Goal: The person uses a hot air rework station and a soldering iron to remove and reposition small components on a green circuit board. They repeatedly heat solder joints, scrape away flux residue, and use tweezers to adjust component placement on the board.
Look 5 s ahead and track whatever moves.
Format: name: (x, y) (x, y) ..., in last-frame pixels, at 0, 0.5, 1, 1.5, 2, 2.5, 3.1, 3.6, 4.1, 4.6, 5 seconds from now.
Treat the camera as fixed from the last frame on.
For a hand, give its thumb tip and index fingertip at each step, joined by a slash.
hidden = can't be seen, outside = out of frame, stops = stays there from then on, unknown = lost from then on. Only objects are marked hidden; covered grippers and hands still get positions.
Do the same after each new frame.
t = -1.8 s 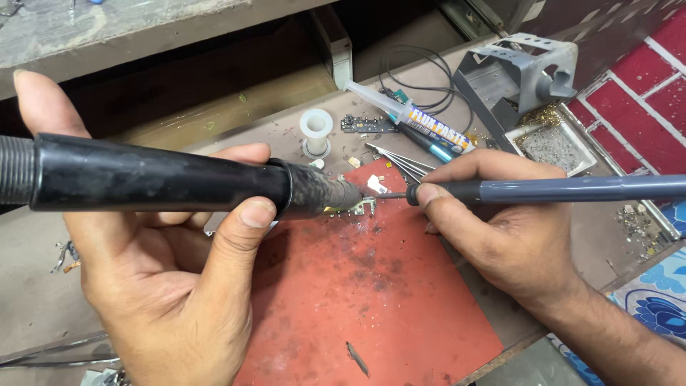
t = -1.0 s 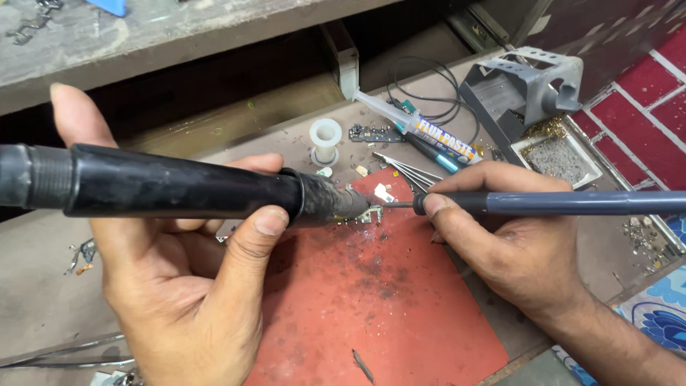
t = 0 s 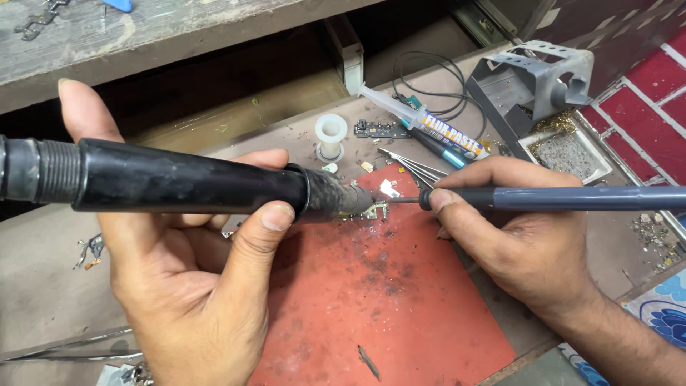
blue-grey soldering iron: (552, 199) (553, 201) (551, 203) (547, 209) (547, 209) (551, 210) (551, 212) (554, 212) stops
left hand: (284, 195)/(81, 109) (286, 194)/(75, 105) (285, 197)/(73, 110) (279, 200)/(73, 119) (284, 195)/(70, 105) (282, 196)/(70, 107) (286, 198)/(76, 113) (282, 198)/(76, 114) (290, 201)/(76, 107) (281, 198)/(78, 111) (278, 196)/(62, 113)
right hand: (443, 196)/(440, 191) (444, 198)/(441, 194) (442, 201)/(438, 194) (437, 208)/(434, 197) (438, 206)/(436, 195) (439, 204)/(438, 193) (439, 204)/(437, 195) (446, 198)/(444, 190) (453, 187)/(454, 172) stops

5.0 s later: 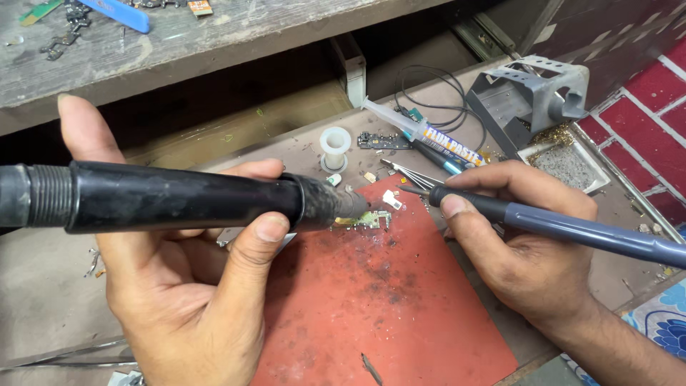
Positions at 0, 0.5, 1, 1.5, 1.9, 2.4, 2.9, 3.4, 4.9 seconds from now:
black hot air gun handpiece: (214, 200) (211, 203) (212, 203) (210, 201) (180, 209) (154, 207) (162, 204) (154, 198) (164, 198)
blue-grey soldering iron: (556, 225) (563, 221) outside outside (680, 110) (649, 115) stops
dark metal tweezers: (418, 176) (418, 176) (418, 176) (418, 176) (418, 176) (418, 176) (429, 186) (453, 110) (549, 135)
left hand: (283, 207)/(79, 129) (272, 209)/(85, 132) (253, 211)/(229, 177) (247, 207)/(233, 175) (230, 205)/(185, 181) (222, 206)/(13, 142) (232, 207)/(8, 138) (231, 201)/(7, 127) (233, 199)/(11, 127)
right hand: (453, 200)/(453, 186) (453, 197)/(462, 184) outside (634, 87)/(639, 91) (565, 115)/(578, 104) (528, 189)/(547, 201) (436, 205)/(451, 192) (464, 145)/(464, 124) (503, 143)/(489, 138)

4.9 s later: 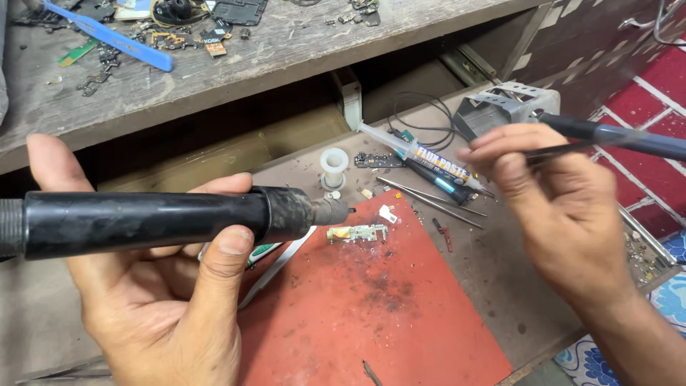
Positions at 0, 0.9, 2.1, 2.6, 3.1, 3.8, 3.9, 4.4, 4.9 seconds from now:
black hot air gun handpiece: (180, 219) (184, 217) (4, 223) outside outside outside outside outside outside
dark metal tweezers: (536, 155) (429, 186) (388, 181) (295, 174) (219, 190) (247, 217) (247, 218) (262, 205) (270, 194)
pale green circuit board with yellow patch: (357, 234) (358, 234) (308, 231) (218, 237) (173, 252) stops
green circuit board with silver components: hidden hidden (188, 277) (188, 277) (188, 277) (188, 277) (193, 273) (191, 254) (207, 250)
narrow black circuit board: hidden hidden (159, 283) (159, 283) (159, 283) (159, 283) (159, 283) (165, 265) (152, 270)
left hand: (244, 219)/(43, 156) (243, 222)/(48, 157) (112, 218)/outside outside outside outside outside outside outside
right hand: (494, 163)/(480, 158) (412, 211)/(410, 189) (363, 209)/(361, 188) (267, 205)/(263, 187) (193, 222)/(198, 202) (224, 252)/(223, 237) (224, 253)/(223, 238) (232, 231)/(233, 216) (242, 223)/(253, 209)

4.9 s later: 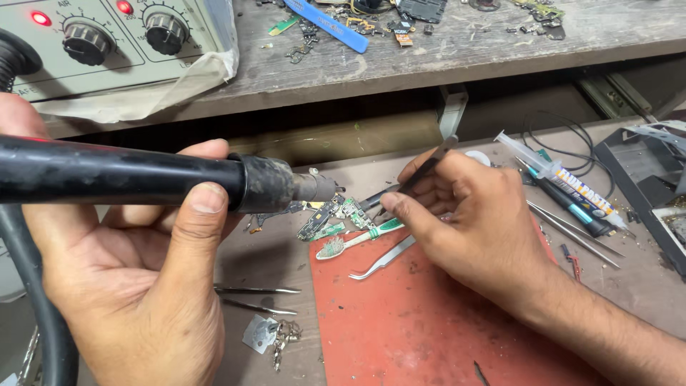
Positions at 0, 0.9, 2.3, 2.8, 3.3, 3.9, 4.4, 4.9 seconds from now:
black hot air gun handpiece: (139, 178) (137, 179) (428, 186) (436, 176) (420, 178) (434, 181) (440, 173) (404, 180)
dark metal tweezers: (416, 177) (423, 171) (608, 208) (566, 225) (613, 237) stops
green circuit board with silver components: (355, 214) (344, 212) (496, 249) stops
left hand: (219, 189)/(22, 117) (215, 189)/(11, 116) (479, 215)/(359, 85) (485, 208)/(370, 73) (472, 206)/(348, 80) (471, 198)/(432, 154) (489, 197)/(457, 171) (447, 197)/(412, 170)
right hand: (396, 197)/(405, 187) (398, 194)/(399, 180) (603, 219)/(590, 202) (586, 256)/(574, 216) (683, 240)/outside outside outside outside

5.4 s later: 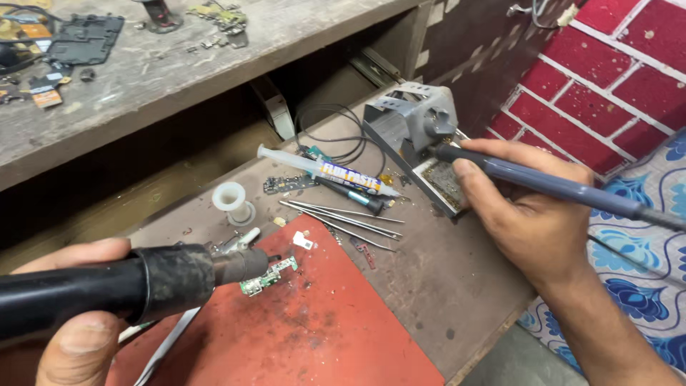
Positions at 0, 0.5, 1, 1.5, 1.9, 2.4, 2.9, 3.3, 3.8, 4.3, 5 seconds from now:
black hot air gun handpiece: (59, 300) (90, 265) (69, 275) (93, 263) (112, 233) (117, 201) (197, 174) (201, 180) (200, 186) (246, 148) (246, 147)
blue-grey soldering iron: (541, 182) (524, 191) (518, 189) (506, 190) (517, 190) (517, 190) (519, 192) (521, 195) (533, 192) (518, 192) (533, 187)
left hand: (116, 295)/(109, 250) (163, 249)/(132, 220) (141, 266)/(107, 234) (169, 259)/(41, 210) (193, 231)/(77, 191) (207, 202)/(92, 167) (257, 186)/(168, 139) (262, 192)/(182, 148) (264, 195)/(186, 152) (296, 159)/(227, 115) (298, 158)/(234, 117)
right hand: (463, 165)/(465, 148) (451, 167)/(454, 151) (447, 168)/(446, 154) (443, 171)/(444, 156) (448, 168)/(446, 152) (446, 171)/(447, 157) (447, 170)/(446, 157) (452, 170)/(449, 155) (458, 167)/(456, 154) (446, 169)/(444, 154) (459, 164)/(455, 152)

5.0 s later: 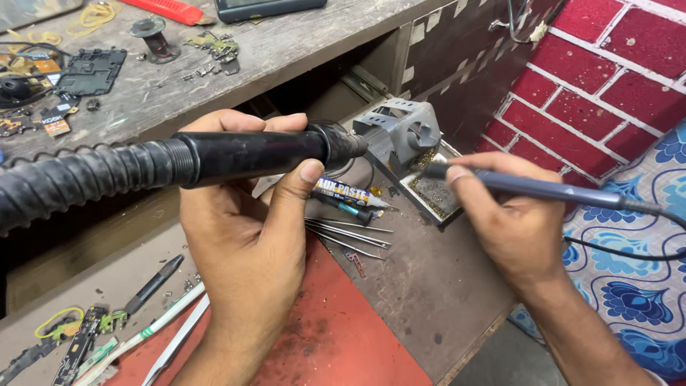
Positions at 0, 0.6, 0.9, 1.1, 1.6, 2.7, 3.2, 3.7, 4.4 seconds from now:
black hot air gun handpiece: (268, 152) (205, 177) (136, 233) (77, 282) (54, 316) (83, 323) (87, 322) (90, 322) (92, 323)
blue-grey soldering iron: (522, 186) (576, 177) (497, 205) (447, 224) (415, 243) (412, 254) stops
left hand: (313, 162)/(258, 126) (259, 184)/(180, 149) (208, 229)/(109, 189) (157, 282)/(60, 235) (132, 314)/(43, 267) (150, 324)/(69, 273) (152, 321)/(72, 273) (154, 322)/(72, 274) (158, 322)/(74, 273)
right hand: (456, 170)/(452, 159) (513, 160)/(509, 183) (457, 195)/(429, 179) (385, 230)/(367, 216) (346, 268)/(337, 251) (341, 277)/(335, 259) (343, 279)/(336, 261) (339, 275)/(331, 258) (337, 276)/(329, 258)

